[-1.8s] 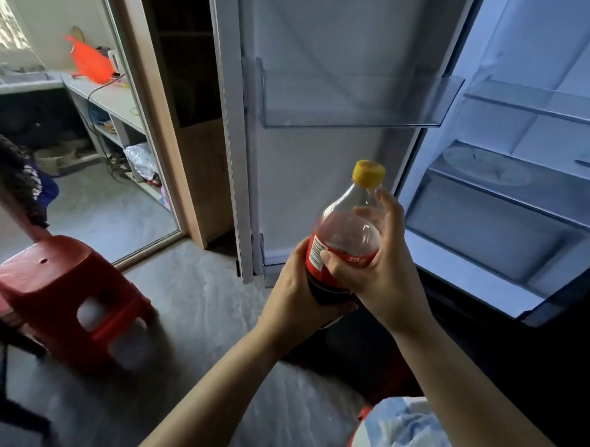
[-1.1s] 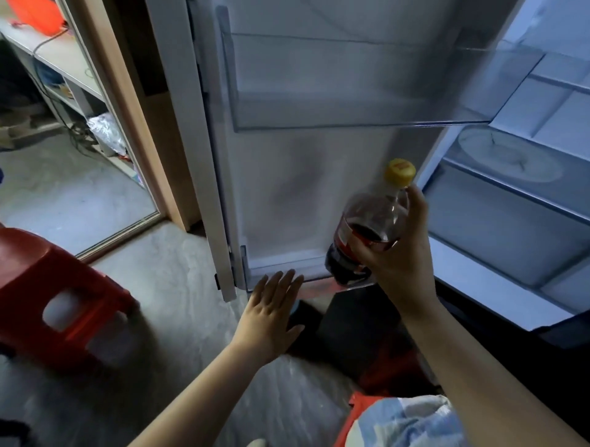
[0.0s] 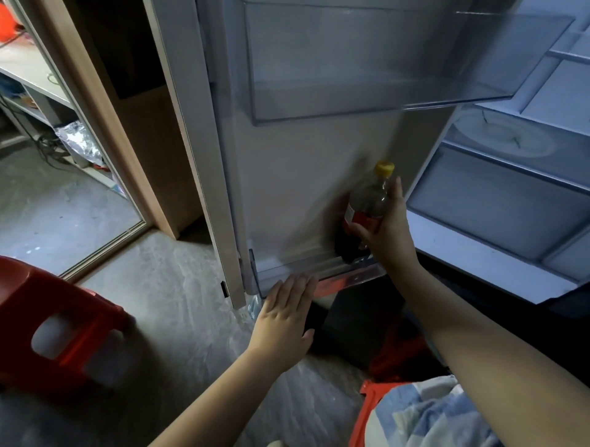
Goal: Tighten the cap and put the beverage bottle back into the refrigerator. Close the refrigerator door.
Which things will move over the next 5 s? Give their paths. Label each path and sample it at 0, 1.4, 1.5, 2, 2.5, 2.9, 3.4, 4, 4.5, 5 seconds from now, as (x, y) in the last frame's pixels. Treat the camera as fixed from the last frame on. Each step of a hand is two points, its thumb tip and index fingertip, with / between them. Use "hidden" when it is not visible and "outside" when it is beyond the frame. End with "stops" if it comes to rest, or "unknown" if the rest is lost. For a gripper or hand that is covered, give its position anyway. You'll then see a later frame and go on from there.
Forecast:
black refrigerator door: (323, 97) (404, 174) (422, 168) (470, 163) (529, 188) outside outside outside outside outside
left hand: (313, 342)/(308, 283) (446, 425)/(439, 360) (461, 427)/(453, 361) (457, 428)/(459, 362) outside/(500, 416) (548, 413)/outside outside outside outside outside
right hand: (350, 223)/(389, 178) outside outside outside outside outside outside outside outside outside

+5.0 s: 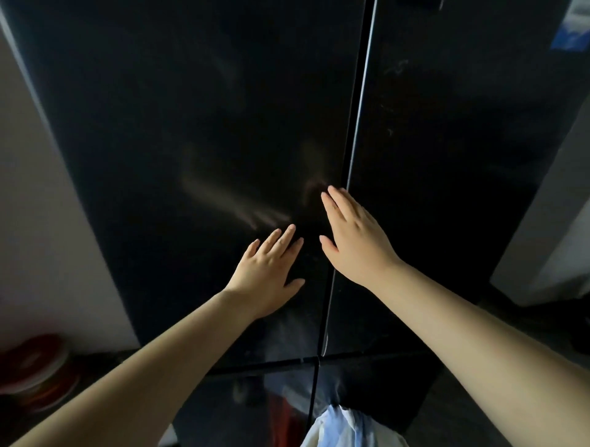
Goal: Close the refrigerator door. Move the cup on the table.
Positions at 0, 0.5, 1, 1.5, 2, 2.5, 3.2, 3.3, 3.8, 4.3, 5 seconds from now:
left hand: (304, 274)/(300, 229) (119, 431)/(83, 368) unknown
right hand: (320, 234)/(325, 192) (191, 364)/(188, 305) unknown

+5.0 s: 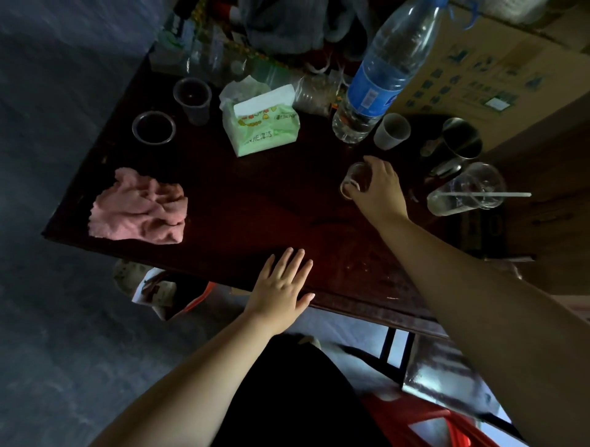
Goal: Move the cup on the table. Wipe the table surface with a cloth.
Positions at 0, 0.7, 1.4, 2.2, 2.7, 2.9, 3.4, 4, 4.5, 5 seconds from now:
small clear plastic cup: (355, 181) (437, 234) (446, 235) (451, 235) stops
pink cloth: (139, 209) (139, 209) (139, 209) (139, 209) (141, 206) (142, 204) (181, 212) (265, 224) (296, 200) (324, 169)
left hand: (310, 293)/(303, 266) (311, 293)/(301, 266) (313, 293)/(304, 263) (245, 256)/(237, 223) (186, 239)/(165, 196) (176, 238)/(163, 195) (213, 227)/(199, 200) (281, 249)/(273, 211) (314, 223)/(304, 182) (334, 188)/(338, 157)
right hand: (348, 183)/(368, 155) (431, 237)/(453, 218) (429, 243)/(455, 226) (354, 303)/(365, 286) (338, 297)/(352, 278) (298, 303)/(299, 271) (298, 301)/(298, 271) (376, 291)/(404, 277) stops

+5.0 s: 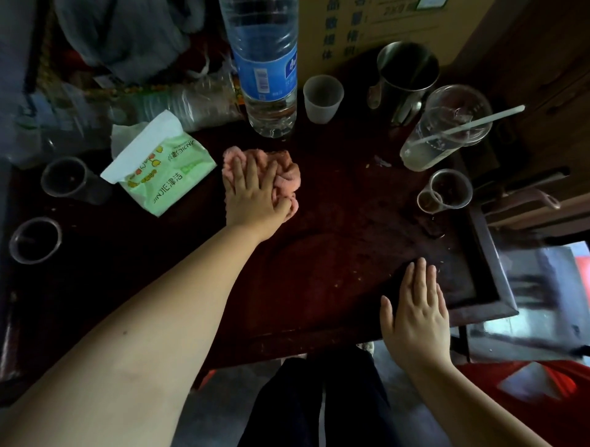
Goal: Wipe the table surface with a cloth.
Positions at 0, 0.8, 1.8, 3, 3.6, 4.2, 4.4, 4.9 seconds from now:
pink cloth: (262, 182) (285, 187) (308, 229) (293, 252) (314, 263) (303, 182) (260, 216) (270, 253)
left hand: (284, 197)/(273, 160) (296, 201)/(293, 165) (311, 249)/(319, 211) (294, 275)/(304, 236) (341, 292)/(325, 244) (317, 191)/(307, 157) (277, 228)/(262, 190) (297, 271)/(274, 231)

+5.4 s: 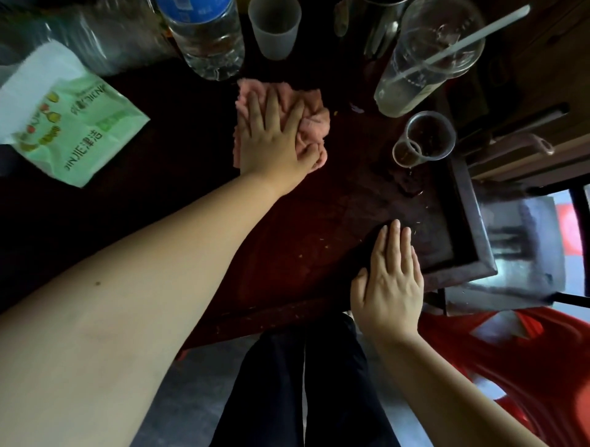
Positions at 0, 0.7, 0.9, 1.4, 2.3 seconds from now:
pink cloth: (281, 125) (302, 233) (292, 236) (113, 283) outside
left hand: (313, 149)/(298, 103) (325, 260)/(329, 211) (316, 260)/(316, 211) (140, 300)/(122, 252) outside
right hand: (365, 268)/(389, 231) (359, 268)/(391, 228) (359, 275)/(391, 233) (230, 316)/(255, 267) (47, 339)/(66, 266)

